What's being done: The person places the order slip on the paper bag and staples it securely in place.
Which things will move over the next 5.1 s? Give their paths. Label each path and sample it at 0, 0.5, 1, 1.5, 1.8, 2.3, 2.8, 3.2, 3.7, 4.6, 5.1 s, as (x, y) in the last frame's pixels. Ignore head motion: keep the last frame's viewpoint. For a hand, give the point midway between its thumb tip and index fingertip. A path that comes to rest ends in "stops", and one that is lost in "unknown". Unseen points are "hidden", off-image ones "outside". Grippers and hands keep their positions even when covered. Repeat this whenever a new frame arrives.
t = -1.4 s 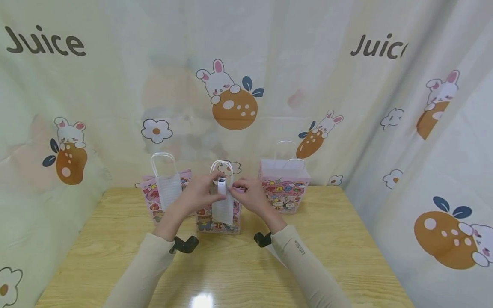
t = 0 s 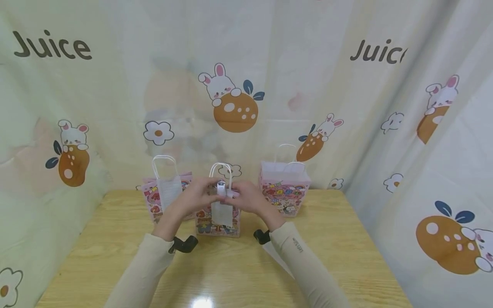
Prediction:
small white stapler: (222, 189) (220, 191) (220, 191) (214, 189) (201, 193) (180, 218) (176, 231) (176, 239) (176, 243) (165, 242) (166, 243)
pink cartoon paper bag with slip: (218, 215) (217, 216) (216, 217) (217, 215) (221, 214) (224, 200) (221, 195) stops
left hand: (234, 191) (233, 192) (231, 192) (227, 189) (214, 192) (194, 216) (189, 224) (189, 232) (190, 240) (181, 237) (183, 238)
right hand: (232, 197) (230, 197) (230, 198) (230, 192) (234, 191) (237, 178) (236, 174) (235, 176) (238, 164) (263, 193) (277, 221)

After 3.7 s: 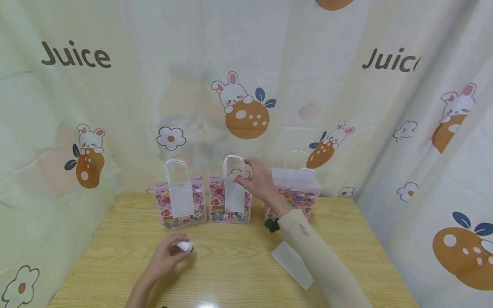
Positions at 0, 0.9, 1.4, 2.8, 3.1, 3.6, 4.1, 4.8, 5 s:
small white stapler: (186, 246) (175, 245) (176, 246) stops
white order slip: (293, 264) (293, 264) (293, 264) (294, 266) (294, 265) (293, 266) (292, 266) (294, 255) (298, 245)
left hand: (199, 244) (190, 240) (192, 242) (191, 241) (193, 240) (218, 255) (223, 262) (224, 264) (228, 262)
right hand: (248, 169) (273, 199) (287, 227) (297, 252) (297, 251) (297, 252) (294, 252) (304, 227) (307, 219)

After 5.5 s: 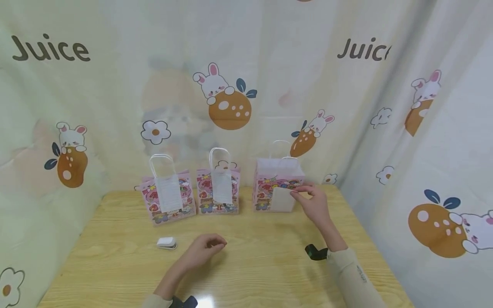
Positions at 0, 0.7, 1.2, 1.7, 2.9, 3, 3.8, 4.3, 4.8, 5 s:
pink cartoon paper bag: (277, 186) (277, 186) (275, 191) (269, 208) (267, 219) (267, 219) (265, 221) (257, 223) (247, 224) (246, 224)
white order slip: (283, 200) (281, 191) (278, 194) (276, 209) (270, 215) (270, 215) (269, 216) (260, 219) (250, 219) (248, 219)
left hand: (235, 241) (269, 185) (271, 179) (266, 188) (270, 196) (271, 196) (222, 205) (180, 231) (182, 241) (182, 240)
right hand: (299, 191) (300, 181) (294, 185) (290, 196) (286, 196) (286, 197) (285, 200) (277, 203) (267, 204) (266, 204)

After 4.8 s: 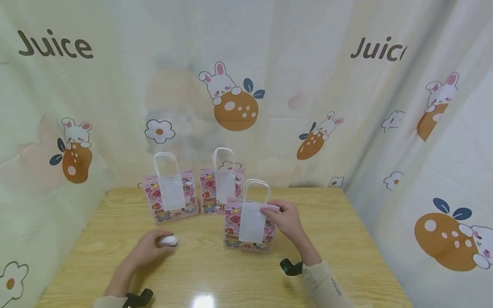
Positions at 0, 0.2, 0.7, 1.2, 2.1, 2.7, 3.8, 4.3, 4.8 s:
small white stapler: (169, 241) (169, 242) (173, 233) (191, 231) (237, 207) (241, 201) (240, 203) stops
pink cartoon paper bag: (250, 226) (249, 226) (246, 226) (243, 225) (239, 227) (239, 228) (237, 229) stops
white order slip: (253, 222) (251, 223) (249, 222) (245, 222) (242, 225) (241, 226) (240, 226) stops
left hand: (185, 240) (185, 239) (185, 230) (206, 229) (247, 204) (254, 197) (252, 204) stops
right hand: (270, 208) (269, 207) (266, 207) (263, 207) (259, 207) (258, 207) (249, 210) (244, 209) (245, 208)

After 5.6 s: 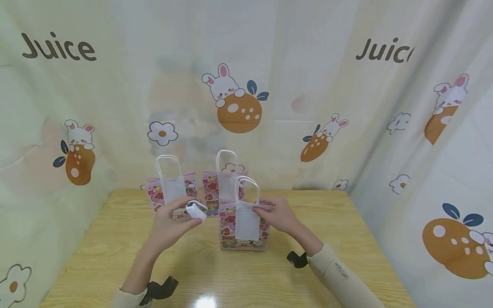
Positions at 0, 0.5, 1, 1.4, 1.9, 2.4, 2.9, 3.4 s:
small white stapler: (196, 210) (176, 230) (172, 246) (165, 248) (159, 245) (156, 242) stops
pink cartoon paper bag: (244, 226) (261, 216) (273, 207) (278, 200) (276, 196) stops
white order slip: (247, 222) (264, 211) (277, 201) (281, 193) stops
left hand: (209, 209) (190, 224) (185, 237) (182, 245) (176, 241) (172, 237) stops
right hand: (260, 206) (281, 195) (291, 184) (294, 178) (292, 174) stops

